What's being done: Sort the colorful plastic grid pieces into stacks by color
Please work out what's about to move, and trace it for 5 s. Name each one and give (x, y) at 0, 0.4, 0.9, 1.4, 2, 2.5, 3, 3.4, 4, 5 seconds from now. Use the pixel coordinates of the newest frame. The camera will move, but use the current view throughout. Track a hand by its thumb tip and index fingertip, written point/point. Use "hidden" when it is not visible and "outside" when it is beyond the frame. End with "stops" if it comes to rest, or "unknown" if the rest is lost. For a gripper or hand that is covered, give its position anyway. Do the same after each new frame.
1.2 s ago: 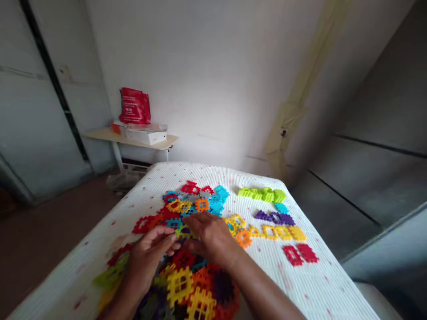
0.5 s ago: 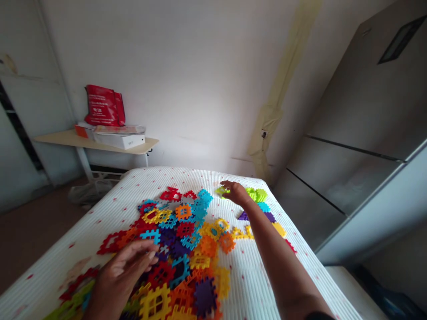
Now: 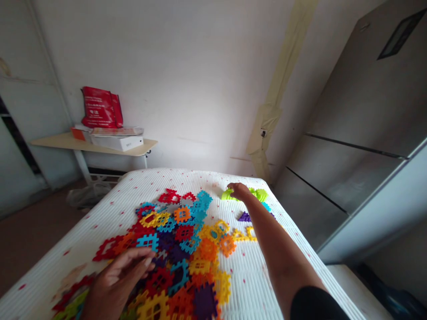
lime green grid piece: (71, 308) (71, 308) (71, 308) (71, 308) (62, 317) (96, 287) (160, 273) (170, 260) (221, 199) (227, 193)
left hand: (148, 258)/(148, 253) (149, 255)/(148, 252) (142, 255)/(143, 252) (52, 270)/(66, 259) (77, 315)/(88, 291) (96, 268)/(109, 253) (163, 263)/(169, 233) (166, 259)/(165, 234) (161, 252)/(159, 233) (158, 254)/(158, 236)
right hand: (233, 196)/(227, 188) (233, 196)/(227, 188) (231, 195)/(224, 182) (207, 240)/(199, 234) (212, 251)/(207, 254) (203, 256)/(196, 257) (174, 269)/(169, 263) (175, 271)/(174, 247) (223, 207)/(222, 193) (231, 197)/(227, 190)

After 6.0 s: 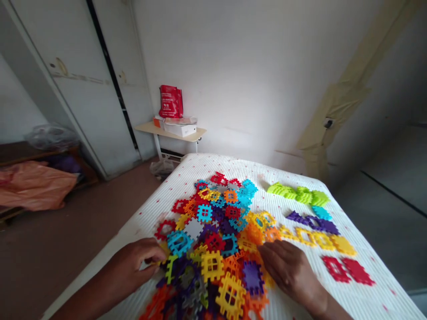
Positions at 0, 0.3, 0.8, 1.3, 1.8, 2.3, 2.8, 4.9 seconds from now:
lime green round-hole grid piece: (171, 268) (170, 271) (190, 246) (215, 223) (238, 239) (241, 242) (231, 237) (312, 191)
yellow window grid piece: (212, 265) (212, 265) (220, 257) stops
left hand: (161, 262)/(166, 266) (165, 270)/(178, 267) (183, 247)/(186, 249) (211, 223)/(208, 216) (226, 244)/(232, 241) (220, 233)/(219, 226) (224, 230)/(221, 224) unknown
right hand: (266, 258)/(258, 253) (255, 274)/(248, 269) (253, 275)/(248, 267) (256, 256)/(247, 251) (242, 253)/(241, 232) (242, 267)/(240, 230) (234, 257)/(238, 228) (309, 186)/(309, 185)

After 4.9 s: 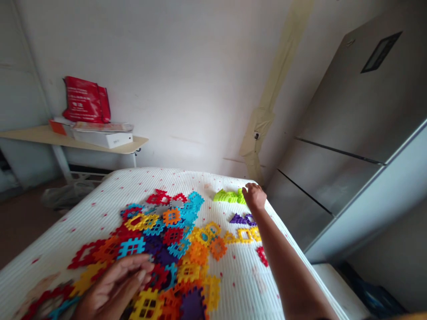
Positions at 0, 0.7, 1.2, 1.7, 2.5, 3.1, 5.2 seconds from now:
lime green window grid piece: hidden hidden (138, 278) (138, 281) (144, 281) (137, 268) (240, 195)
right hand: (245, 189)/(246, 188) outside (153, 274)/(155, 262) (137, 305)/(142, 283) (147, 264)/(144, 284) (132, 294)/(141, 266) (236, 196)/(235, 198)

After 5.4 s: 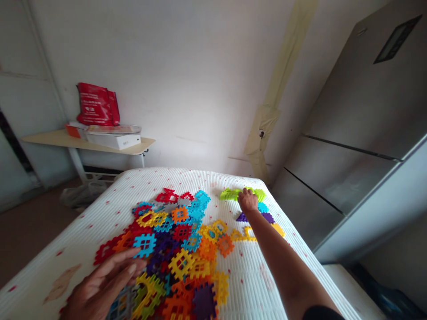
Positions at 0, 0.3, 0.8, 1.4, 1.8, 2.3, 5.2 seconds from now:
lime green window grid piece: (148, 294) (148, 294) (159, 276) (172, 255) (175, 243) (160, 262) (246, 193)
yellow round-hole grid piece: (143, 294) (143, 294) (148, 278) (155, 258) (163, 281) stops
right hand: (242, 195)/(241, 197) (232, 203)/(231, 200) outside/(149, 289) (171, 259)/(170, 261) (179, 232)/(178, 243) (166, 243)/(161, 265) (243, 194)/(242, 196)

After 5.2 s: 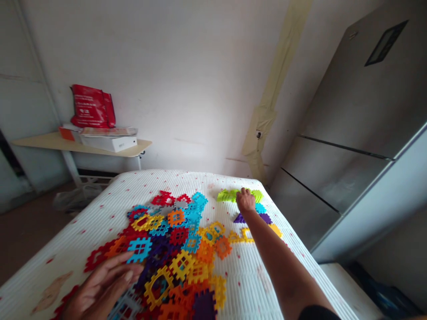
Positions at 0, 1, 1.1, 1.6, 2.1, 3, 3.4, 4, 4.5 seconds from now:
lime green arch grid piece: hidden hidden hidden (161, 258) (156, 266) (169, 255) (226, 191) (225, 192) (224, 193)
left hand: (132, 268)/(129, 257) (91, 263)/(94, 255) (99, 264)/(103, 256) (137, 285)/(146, 266) (142, 285)/(152, 262) (140, 274)/(135, 250) (138, 274)/(134, 254) (139, 273)/(134, 253) (136, 274)/(133, 257)
right hand: (240, 195)/(239, 197) outside outside (163, 264)/(164, 253) (147, 285)/(159, 256) (175, 255)/(174, 243) (227, 193)/(229, 185) (226, 197)/(226, 189) (228, 198)/(223, 191)

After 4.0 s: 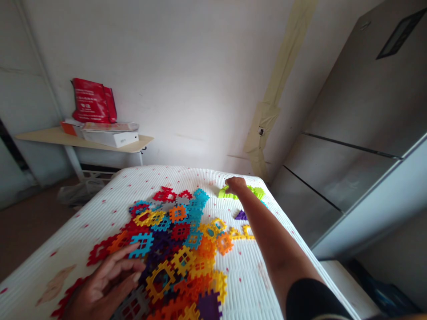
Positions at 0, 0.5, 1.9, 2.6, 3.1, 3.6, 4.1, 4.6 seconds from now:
orange grid piece: (224, 244) (224, 244) (224, 244) (224, 244) (224, 244) (211, 246) hidden hidden
left hand: (140, 268)/(135, 248) (138, 269)/(135, 252) (90, 261)/(90, 246) (68, 263)/(69, 254) (89, 256)/(91, 246) (103, 251)/(104, 242) (115, 260)/(118, 246) (99, 260)/(107, 249)
right hand: (227, 194)/(227, 186) (230, 195)/(224, 188) (228, 192)/(222, 182) outside (222, 290)/(220, 265) (202, 273)/(210, 245) (198, 258)/(199, 237) (216, 241)/(210, 232)

